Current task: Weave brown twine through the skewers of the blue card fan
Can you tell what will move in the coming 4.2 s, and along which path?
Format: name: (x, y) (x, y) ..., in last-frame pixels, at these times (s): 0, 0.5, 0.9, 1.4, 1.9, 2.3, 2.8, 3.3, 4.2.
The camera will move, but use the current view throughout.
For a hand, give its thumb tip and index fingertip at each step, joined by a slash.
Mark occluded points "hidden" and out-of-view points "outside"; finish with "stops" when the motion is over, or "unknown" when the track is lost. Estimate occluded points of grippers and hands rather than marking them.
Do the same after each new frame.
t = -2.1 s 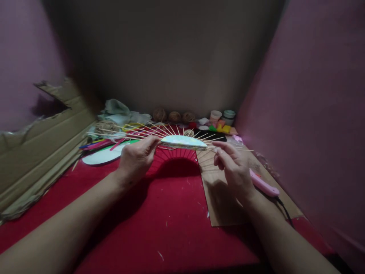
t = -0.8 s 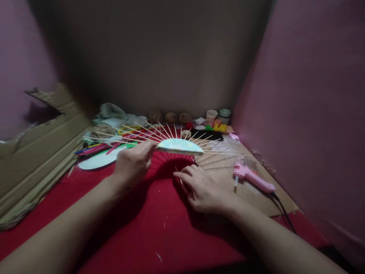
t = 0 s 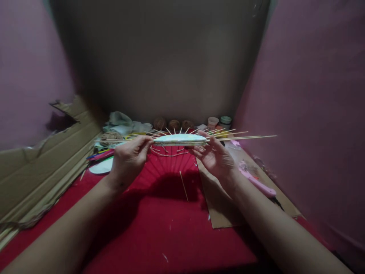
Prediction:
blue card fan with skewers: (180, 139) (183, 135) (185, 138) (187, 141) (181, 150) (176, 156) (173, 159) (174, 155) (172, 157)
short wooden stick: (184, 186) (184, 186) (187, 192) (197, 191) (168, 183) (179, 190) (182, 194) (164, 179) (179, 193)
left hand: (152, 143)/(154, 142) (130, 131)/(126, 118) (183, 186)/(183, 186) (187, 188)/(186, 190) (185, 174)/(199, 169) (185, 177)/(198, 169) (186, 181)/(198, 170) (181, 171)/(193, 165) (187, 178)/(200, 171)
right hand: (210, 138)/(202, 134) (219, 132)/(208, 132) (216, 135)/(206, 134) (216, 138)/(209, 137) (206, 146)/(205, 144) (201, 152)/(201, 149) (196, 155)/(197, 152) (199, 153)/(198, 150) (197, 156)/(197, 153)

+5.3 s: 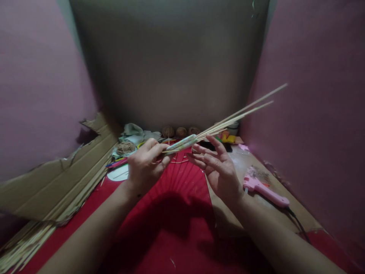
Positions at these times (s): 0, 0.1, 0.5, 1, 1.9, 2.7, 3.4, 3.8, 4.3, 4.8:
blue card fan with skewers: (181, 143) (178, 139) (180, 133) (183, 137) (186, 139) (180, 154) (178, 154) (178, 155) stops
short wooden stick: (167, 152) (162, 146) (162, 143) (168, 144) (161, 113) (166, 163) (161, 162) (162, 156) (159, 157) (151, 155)
left hand: (170, 153)/(171, 149) (167, 150)/(168, 145) (168, 144)/(170, 140) (166, 145)/(169, 141) (172, 123)/(173, 123) (174, 161)/(178, 159) (172, 162)/(176, 158) (171, 159)/(174, 158) (169, 159)/(171, 158) (161, 155)/(162, 155)
right hand: (206, 156)/(210, 139) (206, 155)/(209, 145) (191, 146)/(193, 136) (192, 158)/(189, 147) (182, 141)/(187, 141) (181, 154)/(183, 155) (181, 154)/(185, 156) (182, 155)/(185, 158) stops

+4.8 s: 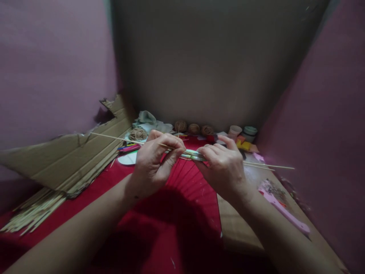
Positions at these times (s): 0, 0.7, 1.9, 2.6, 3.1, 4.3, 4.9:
blue card fan with skewers: (193, 154) (193, 155) (191, 152) (184, 146) (185, 148) (185, 149) (181, 147)
short wooden stick: (171, 148) (172, 148) (163, 135) (147, 133) (159, 143) (163, 142) (135, 129)
left hand: (181, 150)/(184, 151) (180, 153)/(183, 154) (169, 136)/(170, 140) (160, 138)/(162, 138) (170, 147)/(170, 147) (168, 143)/(167, 146) (145, 127)/(150, 132)
right hand: (198, 155)/(200, 159) (199, 155)/(200, 157) (202, 154)/(203, 157) (185, 151)/(184, 146) (186, 151)/(186, 151) (187, 150)/(186, 151) (189, 151)/(180, 144)

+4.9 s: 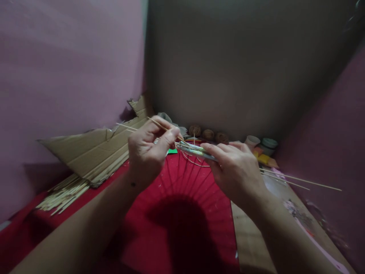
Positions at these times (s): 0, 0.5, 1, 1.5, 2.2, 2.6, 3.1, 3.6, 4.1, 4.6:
blue card fan with skewers: (202, 151) (202, 152) (203, 151) (202, 152) (203, 151) (203, 153) (200, 149) (195, 154) stops
short wooden stick: (167, 130) (180, 141) (157, 128) (170, 137) (165, 136) (171, 135) (168, 129) (164, 130) (166, 134) (169, 137)
left hand: (175, 129)/(180, 134) (190, 146)/(190, 149) (165, 125)/(172, 133) (182, 141)/(183, 146) (176, 138)/(179, 143) (178, 135)/(178, 140) (180, 129)/(178, 136) (174, 131)/(174, 140) (175, 136)/(177, 144) (177, 139)/(179, 145)
right hand: (210, 157)/(202, 148) (210, 157)/(203, 152) (214, 156)/(205, 151) (211, 157)/(204, 153) (213, 157)/(205, 152) (212, 157)/(205, 152) (208, 154)/(203, 149) (198, 157)/(198, 159) stops

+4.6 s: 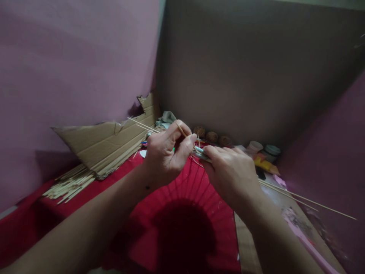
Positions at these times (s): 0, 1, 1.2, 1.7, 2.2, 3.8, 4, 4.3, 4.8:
blue card fan with skewers: (204, 155) (201, 154) (203, 155) (203, 156) (201, 155) (236, 147) (239, 146) (239, 149) (251, 152)
short wooden stick: (185, 135) (170, 124) (179, 130) (183, 132) (188, 135) (194, 190) stops
brown twine: (197, 162) (197, 162) (197, 162) (197, 162) (197, 162) (214, 153) (216, 154) (214, 148) (203, 142)
left hand: (194, 137)/(196, 143) (185, 126)/(186, 137) (190, 134)/(192, 143) (192, 136)/(193, 144) (193, 140)/(192, 147) (212, 164)/(210, 167) (210, 162)/(211, 167) (209, 156)/(209, 162) (193, 136)/(193, 141)
right hand: (206, 158)/(206, 160) (205, 157)/(205, 161) (206, 156)/(205, 160) (206, 155)/(205, 160) (205, 158)/(204, 160) (235, 156)/(236, 142) (236, 155)/(236, 142) (238, 155)/(238, 141) (242, 151)/(234, 141)

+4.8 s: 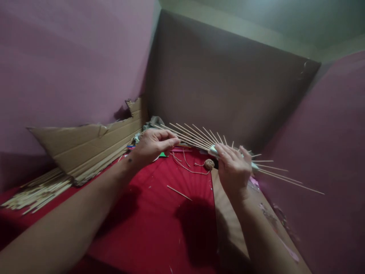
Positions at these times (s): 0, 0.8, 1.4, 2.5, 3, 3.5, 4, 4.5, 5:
blue card fan with skewers: (228, 155) (230, 157) (228, 156) (227, 159) (213, 164) (207, 163) (217, 165) stops
brown twine: (188, 147) (186, 148) (182, 147) (185, 151) (192, 168) (183, 169) (190, 172) (184, 176) (185, 180)
left hand: (180, 141)/(179, 145) (173, 138)/(173, 138) (167, 134)/(167, 135) (173, 148)/(174, 140) (196, 159)/(194, 165) (190, 156)/(188, 163) (199, 164)/(198, 166) (197, 167)/(198, 167) (197, 168)/(198, 167)
right hand: (221, 155)/(215, 146) (222, 154)/(216, 147) (221, 154)/(215, 147) (220, 155)/(214, 148) (204, 163)/(200, 154) (193, 171)/(189, 169) (205, 160)/(202, 161) (207, 164)/(206, 162) (207, 166)/(208, 163)

